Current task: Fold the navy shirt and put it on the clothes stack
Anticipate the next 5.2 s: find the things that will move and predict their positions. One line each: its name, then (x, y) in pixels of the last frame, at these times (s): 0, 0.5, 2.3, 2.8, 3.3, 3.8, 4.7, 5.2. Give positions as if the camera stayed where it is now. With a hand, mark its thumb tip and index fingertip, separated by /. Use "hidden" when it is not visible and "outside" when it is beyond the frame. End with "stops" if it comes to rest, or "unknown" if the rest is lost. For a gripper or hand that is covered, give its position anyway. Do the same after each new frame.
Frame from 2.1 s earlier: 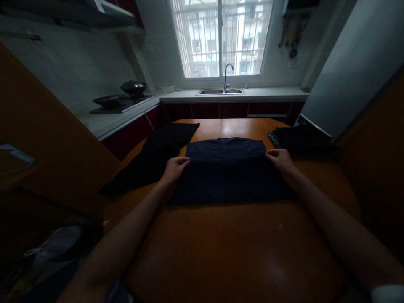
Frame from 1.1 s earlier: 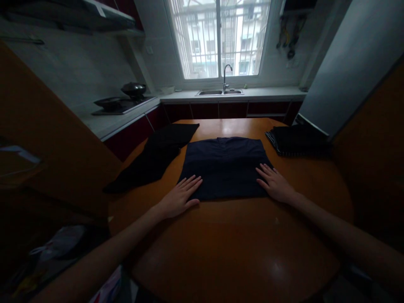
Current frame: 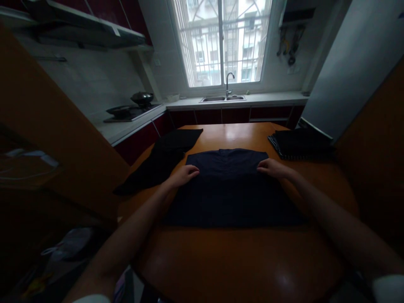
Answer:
navy shirt: (230, 186) (229, 186) (230, 186) (229, 184) (230, 185) (230, 198) stops
left hand: (201, 173)/(200, 173) (202, 173)/(201, 175) (199, 153)/(192, 152) (198, 144)/(193, 143) (175, 178)/(177, 174) (170, 205)/(176, 202) (195, 213)/(198, 217) (230, 183)/(234, 172)

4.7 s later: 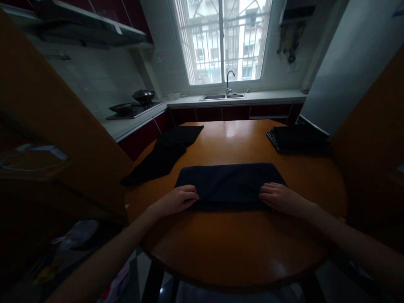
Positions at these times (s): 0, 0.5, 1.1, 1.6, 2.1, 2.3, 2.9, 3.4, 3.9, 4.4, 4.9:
navy shirt: (230, 186) (230, 188) (228, 189) (231, 190) (232, 186) (228, 176) (225, 176) (225, 175) (228, 177) stops
left hand: (196, 200)/(200, 204) (229, 174)/(233, 165) (194, 178)/(191, 169) (206, 224)/(215, 207) (228, 209)/(234, 190) (226, 196)/(231, 180) (228, 165)/(230, 158) (229, 163)/(229, 156) (232, 170)/(233, 160) (214, 176)/(209, 166) (187, 174)/(182, 177)
right hand: (262, 199)/(262, 203) (238, 169)/(231, 165) (258, 178)/(266, 168) (247, 226)/(240, 204) (234, 205)/(232, 188) (233, 194)/(233, 178) (230, 166)/(231, 158) (258, 160)/(267, 156) (238, 171)/(240, 161) stops

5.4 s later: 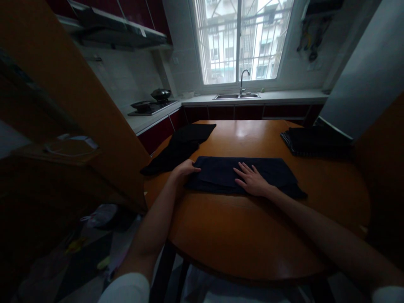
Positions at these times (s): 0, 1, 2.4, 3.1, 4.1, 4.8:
navy shirt: (239, 176) (245, 172) (261, 171) (269, 173) stops
left hand: (202, 172)/(199, 171) (215, 155)/(218, 146) (249, 146)/(248, 154) (257, 150)/(254, 153) (266, 163)/(268, 155) (262, 160)/(264, 156)
right hand: (235, 180)/(233, 169) (232, 183)/(227, 177) (277, 164)/(274, 160) (288, 166)/(284, 160) (268, 164)/(265, 154) (263, 166)/(262, 157)

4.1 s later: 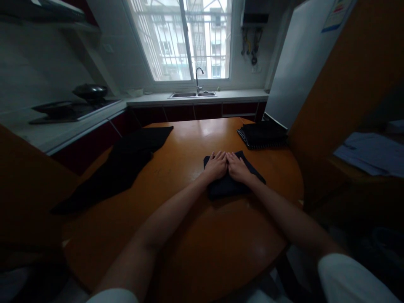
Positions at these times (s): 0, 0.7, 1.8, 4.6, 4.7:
navy shirt: (232, 176) (233, 176) (228, 174) (270, 114) (268, 118)
left hand: (227, 164)/(229, 156) (223, 162)/(225, 157) (250, 204)/(244, 182) (252, 118)/(252, 118) (251, 119)/(251, 119)
right hand: (229, 165)/(226, 155) (225, 167)/(224, 158) (232, 161)/(233, 155) (279, 108)/(279, 109) unknown

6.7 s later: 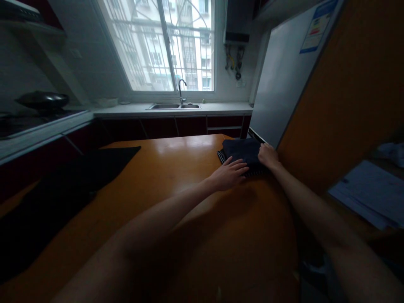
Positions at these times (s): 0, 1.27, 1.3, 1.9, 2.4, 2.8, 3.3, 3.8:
black shirt with white stripes: (58, 190) (58, 190) (58, 190) (74, 203) (120, 206) (149, 208) (148, 206) (148, 220)
left hand: (247, 179)/(249, 171) (127, 203)/(125, 192) (119, 202)/(115, 190) (120, 202)/(108, 193) (172, 217)/(165, 198) (180, 245)/(178, 229) (152, 229)/(152, 235) (164, 206)/(164, 195)
right hand: (260, 148)/(258, 145) (174, 208)/(176, 198) (174, 208)/(176, 198) (175, 205)/(175, 197) (186, 185)/(186, 180) (192, 181)/(191, 181) (191, 185)/(189, 185) (178, 183)/(170, 183)

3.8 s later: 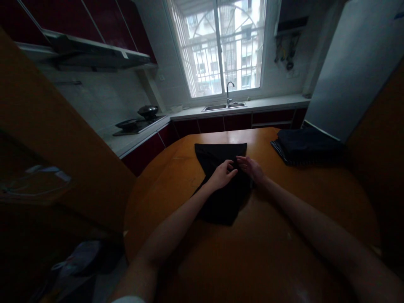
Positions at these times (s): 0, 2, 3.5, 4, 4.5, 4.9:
black shirt with white stripes: (223, 180) (197, 185) (226, 197) (226, 193) stops
left hand: (236, 171)/(235, 164) (168, 173)/(169, 170) (192, 142)/(193, 143) (193, 171)/(197, 167) (185, 200)/(191, 200) (149, 200)/(154, 194)
right hand: (246, 156)/(236, 158) (237, 181)/(229, 179) (252, 145)/(249, 142) (253, 167)/(249, 165) (268, 214)/(264, 217) (277, 212)/(269, 211)

